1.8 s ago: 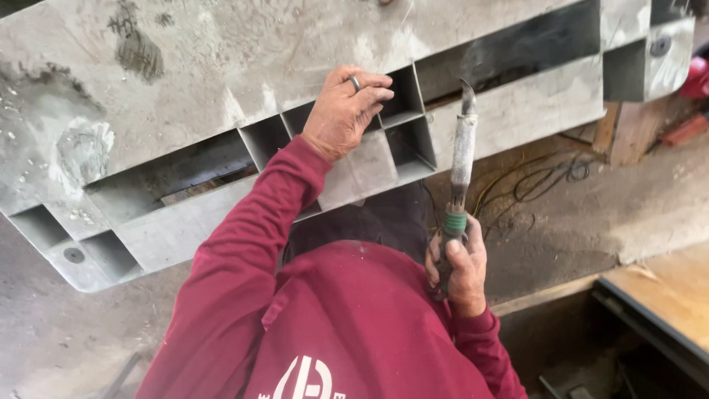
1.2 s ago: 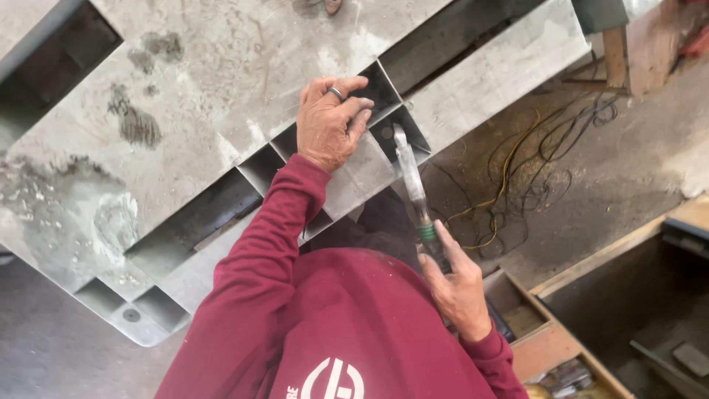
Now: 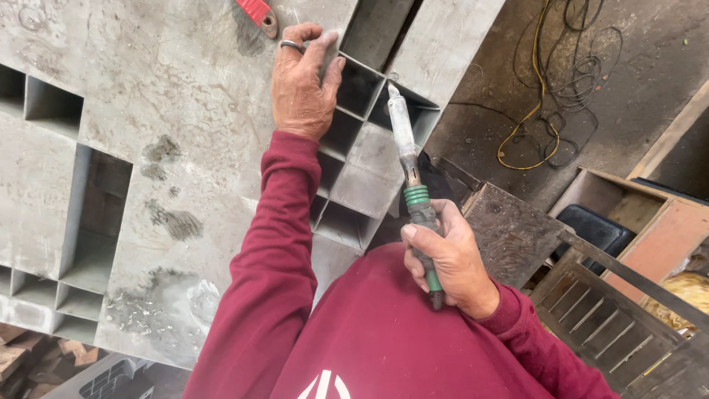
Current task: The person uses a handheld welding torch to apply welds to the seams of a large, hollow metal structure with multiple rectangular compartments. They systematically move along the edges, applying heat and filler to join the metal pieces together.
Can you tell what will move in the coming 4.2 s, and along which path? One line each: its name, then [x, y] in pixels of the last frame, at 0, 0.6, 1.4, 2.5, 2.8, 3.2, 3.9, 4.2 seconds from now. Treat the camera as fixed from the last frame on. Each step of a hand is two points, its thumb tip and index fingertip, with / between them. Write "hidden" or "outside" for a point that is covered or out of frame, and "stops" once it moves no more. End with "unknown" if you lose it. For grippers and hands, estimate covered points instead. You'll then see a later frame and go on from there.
green-handled welding iron: [414, 184] [412, 186] [407, 185] [407, 185] [414, 190] [446, 155] [463, 131] [473, 129]
left hand: [340, 62]/[333, 36] [370, 109]/[354, 53] [367, 103]/[351, 48] [366, 104]/[349, 49] [362, 95]/[347, 47] [361, 90]/[345, 44] [355, 82]/[340, 38] [350, 79]/[340, 39]
right hand: [410, 228]/[418, 209] [408, 227]/[414, 209] [400, 225]/[410, 206] [404, 224]/[412, 208] [411, 235]/[424, 212] [467, 205]/[479, 162] [490, 186]/[508, 129] [511, 181]/[527, 129]

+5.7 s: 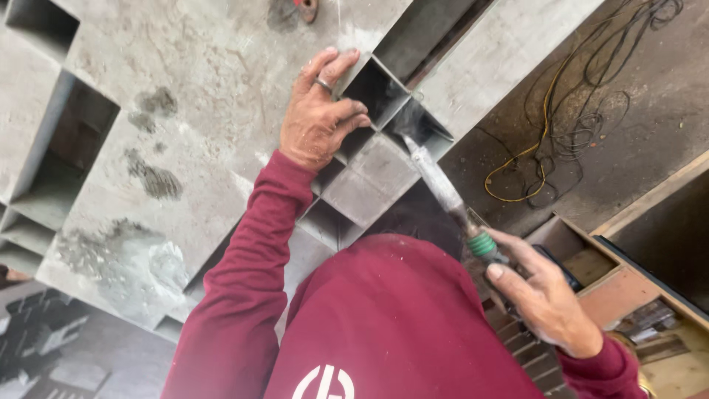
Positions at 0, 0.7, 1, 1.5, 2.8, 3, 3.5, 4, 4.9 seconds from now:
green-handled welding iron: [468, 224] [516, 157] [514, 142] [511, 140] [514, 160] [500, 164] [513, 162] [508, 157] [515, 140]
left hand: [367, 126]/[361, 112] [385, 145]/[333, 112] [392, 147]/[343, 111] [396, 143]/[343, 109] [357, 140]/[338, 125] [358, 140]/[337, 124] [359, 140]/[339, 124] [352, 142]/[332, 125] [398, 187]/[389, 179]
right hand: [494, 271]/[483, 235] [567, 176]/[541, 151] [563, 151]/[547, 140] [548, 152]/[533, 122] [563, 184]/[549, 168] [546, 167]/[554, 193] [554, 166]/[550, 174] [546, 162]/[530, 162] [586, 160]/[535, 123]

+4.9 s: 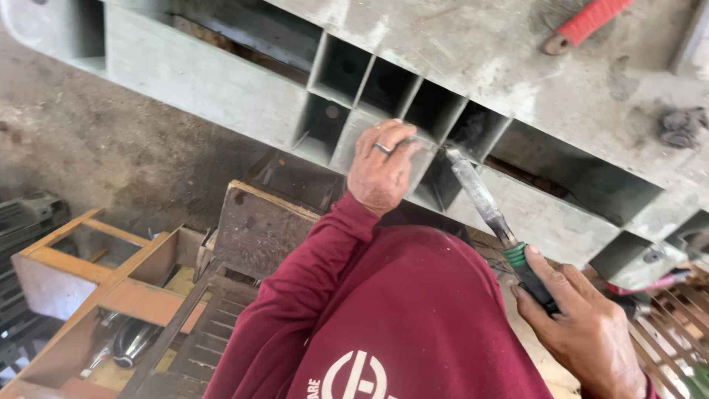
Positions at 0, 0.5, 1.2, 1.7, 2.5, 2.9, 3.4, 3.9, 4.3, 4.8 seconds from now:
green-handled welding iron: [508, 241] [493, 240] [517, 246] [506, 225] [484, 148] [376, 153] [365, 134] [406, 155] [407, 162] [487, 214]
left hand: [407, 155]/[416, 144] [397, 150]/[411, 136] [401, 148]/[413, 135] [439, 202]/[443, 195] [468, 200]/[460, 182] [344, 188]/[326, 164] [331, 151]/[309, 117] [369, 175]/[316, 178] [366, 181]/[317, 194] [449, 253]/[426, 212]
right hand: [523, 297]/[536, 251] [528, 276]/[498, 247] [530, 304]/[545, 255] [498, 278]/[530, 236] [478, 225]/[507, 205] [525, 187]/[534, 174] [527, 189]/[528, 175] [530, 193]/[527, 178] [531, 193]/[527, 178] [470, 256]/[460, 205]

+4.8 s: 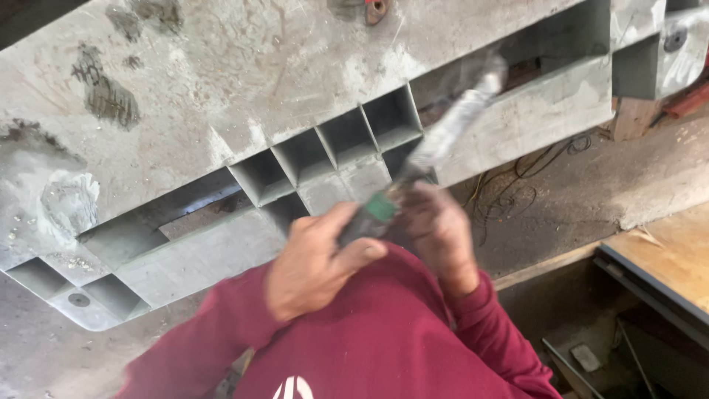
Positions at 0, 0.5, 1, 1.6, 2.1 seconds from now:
green-handled welding iron: [401, 186] [533, 206] [456, 225] [470, 208] [491, 202]
left hand: [379, 252]/[370, 222] [407, 146]/[405, 114] [413, 106]/[401, 98] [409, 96]/[397, 90] [410, 93]/[397, 88]
right hand: [443, 216]/[412, 180] [468, 228]/[475, 208] [456, 264]/[477, 222] [475, 250]/[493, 203] [485, 242]/[515, 200]

